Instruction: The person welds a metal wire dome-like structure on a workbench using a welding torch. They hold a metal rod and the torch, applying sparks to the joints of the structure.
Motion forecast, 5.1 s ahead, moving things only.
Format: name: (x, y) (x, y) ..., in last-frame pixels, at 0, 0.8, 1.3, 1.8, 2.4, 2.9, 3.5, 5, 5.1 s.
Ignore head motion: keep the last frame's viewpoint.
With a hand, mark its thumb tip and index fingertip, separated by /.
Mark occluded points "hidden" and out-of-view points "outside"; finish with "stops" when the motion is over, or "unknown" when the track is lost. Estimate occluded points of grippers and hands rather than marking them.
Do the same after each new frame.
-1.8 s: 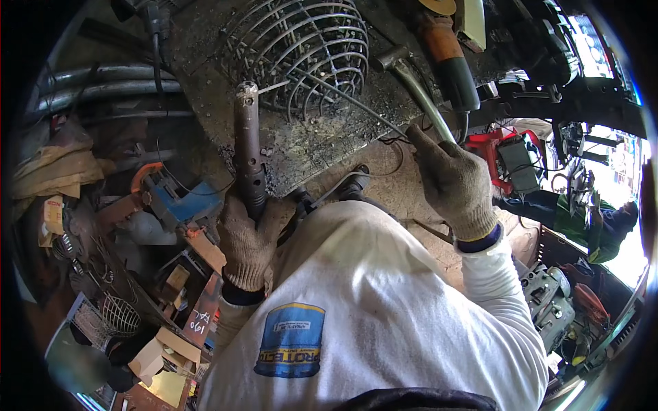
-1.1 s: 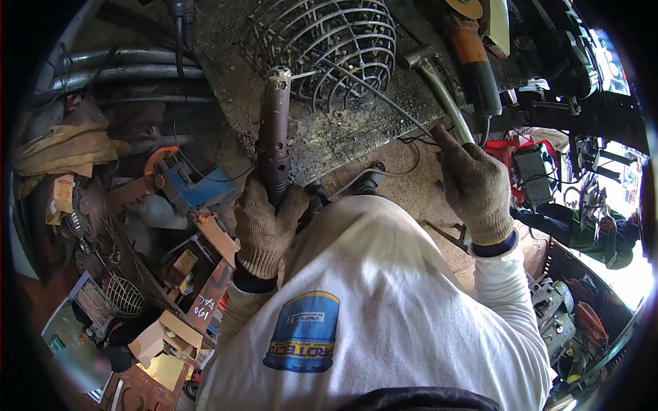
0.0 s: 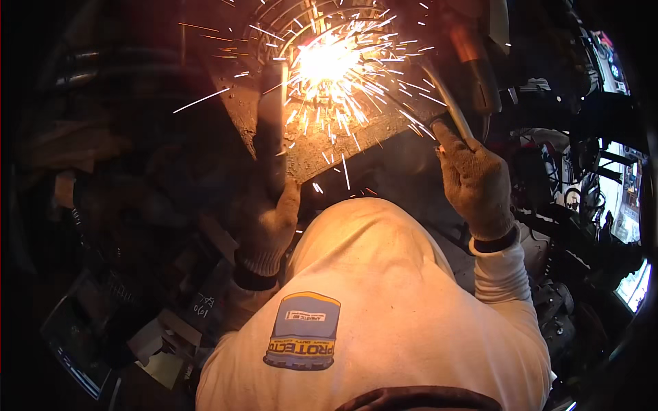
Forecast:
thin dark metal filler rod: (396, 103) (380, 92) (387, 99) (387, 101) (379, 93) (382, 93) (397, 102) (381, 92) (380, 93)
left hand: (293, 185)/(281, 165) (292, 180)/(268, 159) (293, 177)/(262, 158) (299, 177)/(280, 158) (294, 174)/(260, 154) (296, 175)/(263, 155) (296, 172)/(284, 168) (289, 183)/(257, 162) (287, 184)/(256, 163)

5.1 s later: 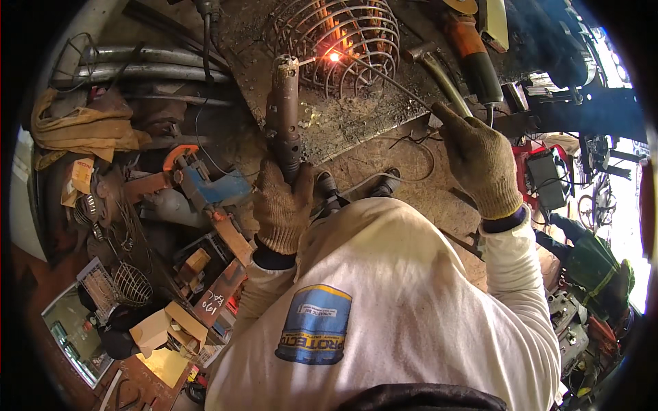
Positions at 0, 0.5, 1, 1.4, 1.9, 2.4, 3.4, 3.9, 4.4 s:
welding electrode holder (torch): (285, 115) (270, 121) (256, 120) (347, 95) (527, 106) (536, 92) (526, 72) (549, 169) (549, 167)
thin dark metal filler rod: (389, 80) (392, 84) (434, 41) (414, 22) (414, 22) (414, 22) (414, 22) hidden hidden
left hand: (304, 168)/(275, 147) (296, 172)/(275, 162) (296, 170)/(277, 157) (383, 170)/(349, 140) (525, 138)/(516, 138) (486, 135)/(486, 119) (441, 161)/(448, 156) (486, 46)/(477, 40) (462, 31)/(452, 23)
right hand: (449, 133)/(437, 104) (454, 135)/(441, 108) (462, 87)/(457, 69) (429, 126)/(435, 91) (539, 148)/(517, 134) (550, 149)/(521, 131) (496, 104)/(520, 72) (527, 188)/(528, 170) (531, 180)/(536, 162)

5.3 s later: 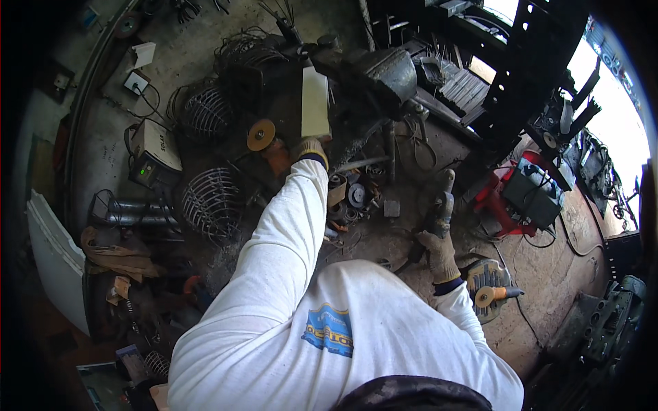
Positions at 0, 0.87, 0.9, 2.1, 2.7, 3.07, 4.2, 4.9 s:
welding electrode holder (torch): (441, 208) (431, 213) (434, 213) (358, 213) (356, 212) (354, 210) (334, 210) (313, 202)
long light-grey welding electrode: hidden (325, 179) (329, 176) (273, 193) (261, 199) (254, 197) (239, 199) (228, 200)
left hand: (321, 147)/(313, 146) (313, 173)/(306, 168) (310, 181)/(305, 175) (213, 224)/(218, 216) (203, 227)/(206, 214) (191, 226)/(195, 207) (214, 222)/(206, 216) (213, 228)/(209, 226)
right hand: (419, 234)/(425, 217) (416, 241)/(417, 221) (416, 242)/(418, 221) (347, 260)/(346, 230) (347, 263)/(348, 227) (347, 261)/(347, 227) (305, 238)/(295, 197) (291, 237)/(277, 189)

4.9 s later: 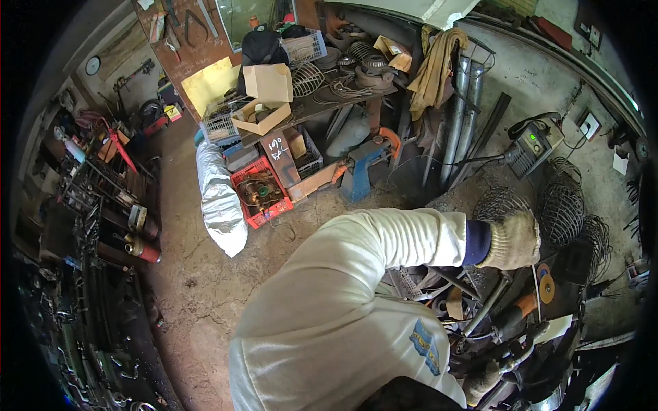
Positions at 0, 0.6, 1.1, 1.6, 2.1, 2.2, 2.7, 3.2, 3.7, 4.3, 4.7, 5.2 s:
welding electrode holder (torch): (514, 352) (511, 363) (509, 362) (510, 375) (509, 379) (510, 378) (513, 373) (516, 377) (510, 377) stops
long light-grey welding electrode: (536, 283) (541, 300) (541, 306) (548, 326) (553, 335) (553, 332) (555, 321) (550, 329) (548, 330) (551, 326) stops
left hand: (515, 255)/(518, 251) (534, 264)/(531, 256) (533, 271)/(547, 272) (552, 288)/(561, 292) (556, 295)/(566, 304) (558, 291)/(567, 301) (560, 279)/(569, 290) (549, 292)/(558, 297) (546, 290)/(558, 297) (553, 285)/(562, 296) (562, 272)/(573, 294) (567, 279)/(576, 298)
right hand: (497, 334)/(524, 318) (495, 363)/(525, 342) (482, 365)/(500, 353) (488, 373)/(507, 365) (484, 375)/(501, 369) (484, 376)/(501, 369) (489, 372)/(504, 364) (494, 378)/(503, 367) (486, 374)/(502, 368) (481, 371)/(503, 369) (480, 375)/(494, 370) (480, 375)/(496, 369)

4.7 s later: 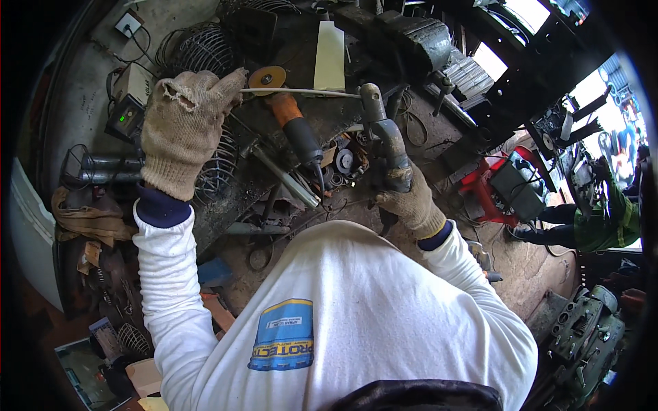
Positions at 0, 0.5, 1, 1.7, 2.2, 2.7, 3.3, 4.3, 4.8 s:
welding electrode holder (torch): (383, 142) (383, 142) (387, 136) (388, 137) (392, 139) (411, 109) (383, 110) (377, 153) (381, 149)
long light-grey welding electrode: (295, 90) (296, 84) (302, 105) (307, 105) (313, 112) (297, 107) (283, 120) (293, 122) (308, 121)
left hand: (213, 101)/(242, 69) (222, 88)/(250, 60) (247, 117)/(254, 91) (260, 125)/(262, 102) (266, 135)/(266, 120) (127, 149)/(129, 131) (211, 173)/(200, 151) (225, 140)/(239, 115) (250, 145)/(251, 125)
right hand: (371, 199)/(374, 157) (372, 198)/(374, 154) (371, 189)/(371, 138) (372, 188)/(378, 137) (377, 192)/(389, 140) (402, 160)/(404, 121) (378, 169)/(379, 124) (363, 211)/(377, 151) (364, 205)/(378, 148)

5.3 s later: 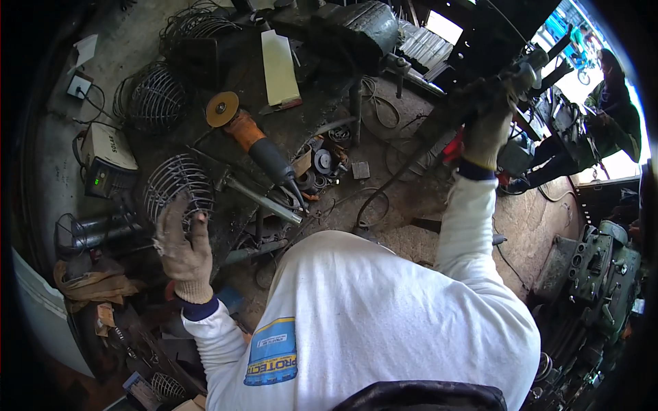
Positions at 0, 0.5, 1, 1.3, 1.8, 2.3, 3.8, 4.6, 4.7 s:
welding electrode holder (torch): (499, 87) (455, 49) (467, 44) (442, 35) (419, 25) (413, 29) (449, 37) (405, 37) (414, 38)
long light-grey welding electrode: (504, 18) (493, 20) (485, 22) (481, 23) (483, 25) (480, 33) hidden (470, 23) (477, 31)
left hand: (200, 212)/(181, 195) (229, 229)/(224, 216) (241, 244)/(239, 237) (251, 241)/(248, 234) (257, 251)/(255, 243) (255, 257)/(254, 251) (431, 104)/(414, 72) (332, 178)/(323, 157) (326, 186)/(319, 166)
right hand: (507, 91)/(485, 80) (448, 55)/(439, 51) (439, 38)/(452, 37) (410, 36)/(433, 38) (398, 38)/(424, 34) (390, 35)/(422, 33) (446, 69)/(433, 62) (388, 46)/(402, 42) (393, 43)/(414, 41)

